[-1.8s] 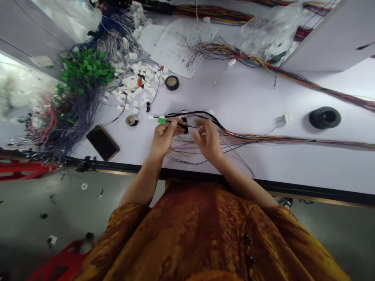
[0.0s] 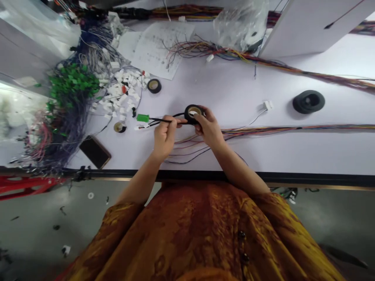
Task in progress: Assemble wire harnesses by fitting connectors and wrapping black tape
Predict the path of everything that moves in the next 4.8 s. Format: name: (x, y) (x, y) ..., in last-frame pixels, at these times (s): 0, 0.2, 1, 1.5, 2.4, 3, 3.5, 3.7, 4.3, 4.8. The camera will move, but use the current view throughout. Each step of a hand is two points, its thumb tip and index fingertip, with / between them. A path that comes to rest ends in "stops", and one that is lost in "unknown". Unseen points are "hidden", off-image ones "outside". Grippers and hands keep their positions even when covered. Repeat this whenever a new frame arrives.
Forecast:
black tape roll: (193, 114) (189, 126) (206, 120) (210, 115) (213, 130) (200, 125) (212, 127) (211, 129) (209, 133) (217, 114)
multicolored wire harness with black taped branches and green connector: (223, 131) (214, 126) (226, 125) (229, 125) (225, 126) (223, 132) (228, 134) (227, 135) (227, 137) (220, 133)
left hand: (175, 118)/(178, 122) (168, 110)/(174, 115) (198, 119)/(200, 123) (201, 117)/(201, 122) (211, 109)/(207, 117) (211, 138)/(215, 139) (205, 127)/(205, 128) (205, 125)/(204, 127) (209, 128)/(208, 130) (204, 123)/(205, 129)
right hand: (196, 118)/(197, 109) (196, 134)/(196, 124) (206, 127)/(207, 119) (210, 128)/(213, 119) (208, 146)/(206, 132) (205, 121)/(201, 117) (210, 132)/(208, 116) (209, 134)/(206, 122) (213, 135)/(210, 132) (213, 117)/(217, 116)

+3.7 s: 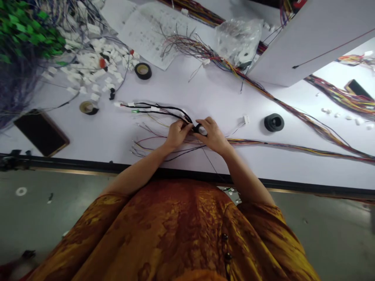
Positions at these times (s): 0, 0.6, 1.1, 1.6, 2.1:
black tape roll: (201, 130) (198, 133) (208, 116) (210, 104) (210, 104)
multicolored wire harness with black taped branches and green connector: (211, 137) (210, 139) (205, 134) (204, 134) (216, 126)
left hand: (192, 124)/(191, 127) (195, 128)/(194, 130) (192, 123)/(191, 129) (188, 120)/(193, 119) (173, 137)/(177, 135)
right hand: (195, 134)/(194, 122) (198, 135)/(196, 132) (201, 119)/(204, 118) (190, 128)/(191, 131) (206, 99)/(209, 102)

